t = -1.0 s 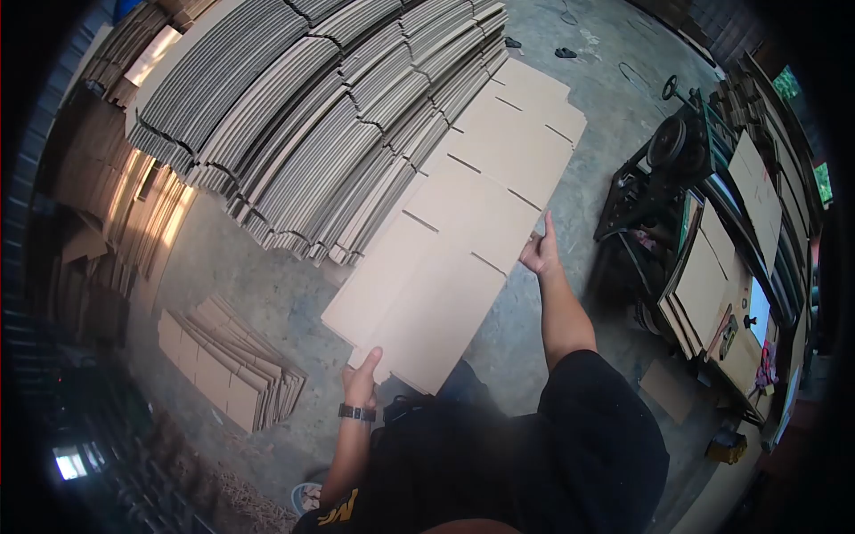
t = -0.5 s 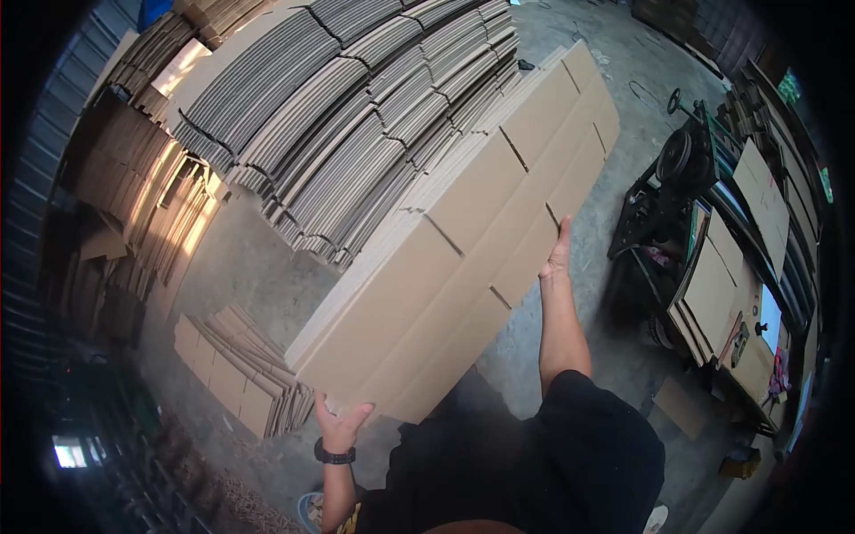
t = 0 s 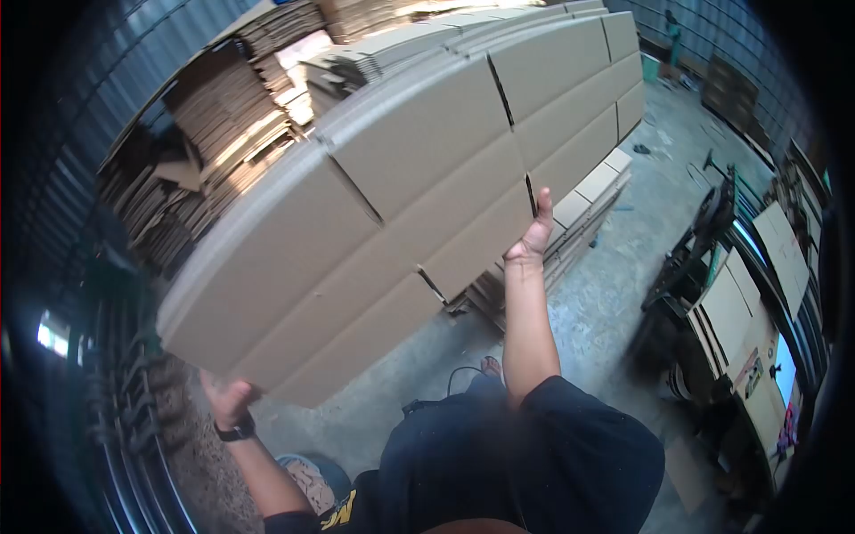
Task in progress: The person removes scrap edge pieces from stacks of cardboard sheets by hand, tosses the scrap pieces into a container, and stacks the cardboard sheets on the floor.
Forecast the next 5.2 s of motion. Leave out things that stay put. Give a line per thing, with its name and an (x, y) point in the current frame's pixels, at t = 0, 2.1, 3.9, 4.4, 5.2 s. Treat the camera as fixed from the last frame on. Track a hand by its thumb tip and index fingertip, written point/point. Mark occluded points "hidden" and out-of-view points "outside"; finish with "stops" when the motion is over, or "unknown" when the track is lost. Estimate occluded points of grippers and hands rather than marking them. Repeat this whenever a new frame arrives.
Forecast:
bundle of slotted cardboard sheets: (407, 207) (241, 252) (260, 306) (260, 306) (270, 330)
left hand: (241, 389)/(213, 346) (133, 313)/(140, 311) (190, 358)/(195, 362) (196, 318)/(203, 326) (248, 317)/(252, 311)
right hand: (550, 193)/(521, 175) (243, 309)/(246, 305) (259, 363)/(266, 366) (242, 290)/(244, 291) (288, 271)/(296, 277)

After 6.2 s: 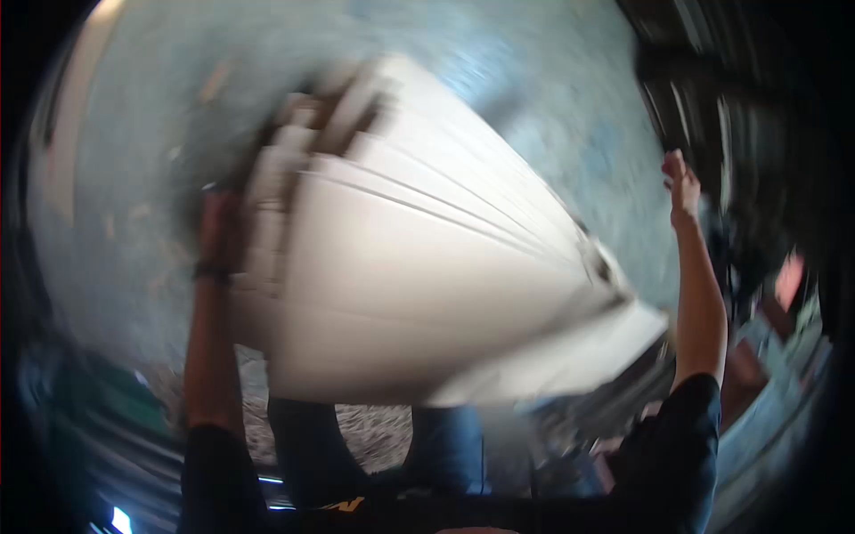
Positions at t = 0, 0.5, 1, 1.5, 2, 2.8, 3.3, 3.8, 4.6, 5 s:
bundle of slotted cardboard sheets: (434, 254) (501, 294) (598, 353) (595, 360) (607, 366) (608, 344) (593, 326) (596, 333) (627, 369) (636, 377)
left hand: (236, 185)/(255, 189) (220, 339)/(246, 308) (448, 427)/(393, 402) (638, 328)/(656, 281) (629, 357)/(645, 321) (667, 315)/(648, 291) (631, 266)/(608, 273) (633, 255)/(612, 256) (662, 318)/(635, 305) (600, 377)/(620, 349)
right hand: (676, 153)/(665, 159) (620, 416)/(607, 415) (615, 356)/(599, 339) (543, 381)/(528, 358) (545, 388)/(531, 363) (544, 355)/(536, 332) unknown

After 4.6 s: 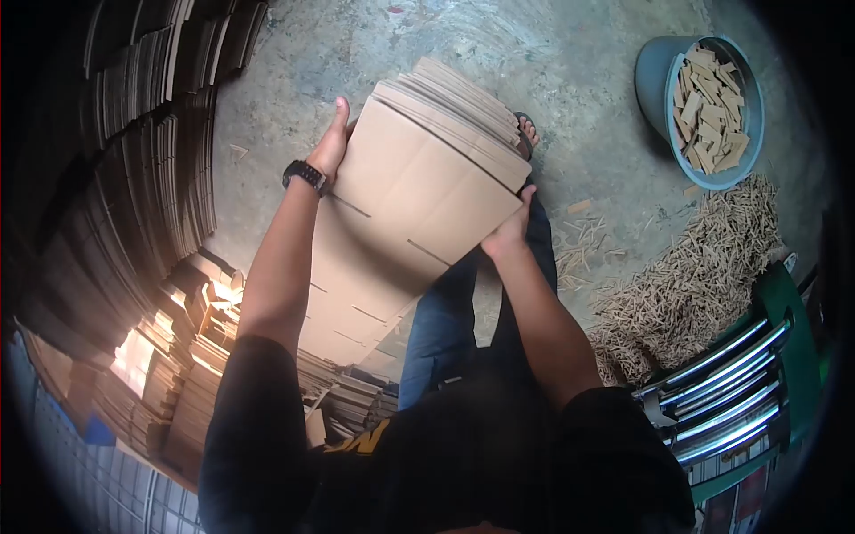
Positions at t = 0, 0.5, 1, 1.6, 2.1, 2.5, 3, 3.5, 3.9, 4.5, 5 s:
bundle of slotted cardboard sheets: (407, 214) (380, 246) (362, 271) (326, 309) stops
left hand: (340, 98)/(371, 121) (400, 271)/(344, 275) (423, 280)/(369, 275) (414, 271)/(392, 263) (478, 257)/(487, 251) unknown
right hand: (535, 188)/(499, 172) (458, 217)/(486, 180) (452, 195)/(482, 161) (508, 180)/(527, 152) (752, 218)/(745, 220) (773, 102)/(771, 102) unknown

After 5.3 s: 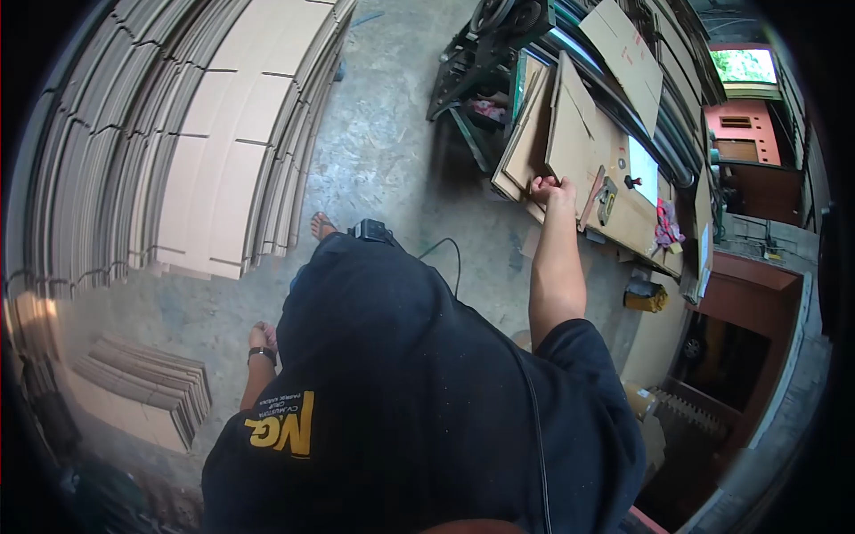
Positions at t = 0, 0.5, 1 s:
left hand: (260, 319)/(265, 320) (240, 293)/(247, 295) (205, 249)/(215, 258)
right hand: (565, 178)/(555, 180) (567, 178)/(562, 177) (543, 190)/(541, 192)

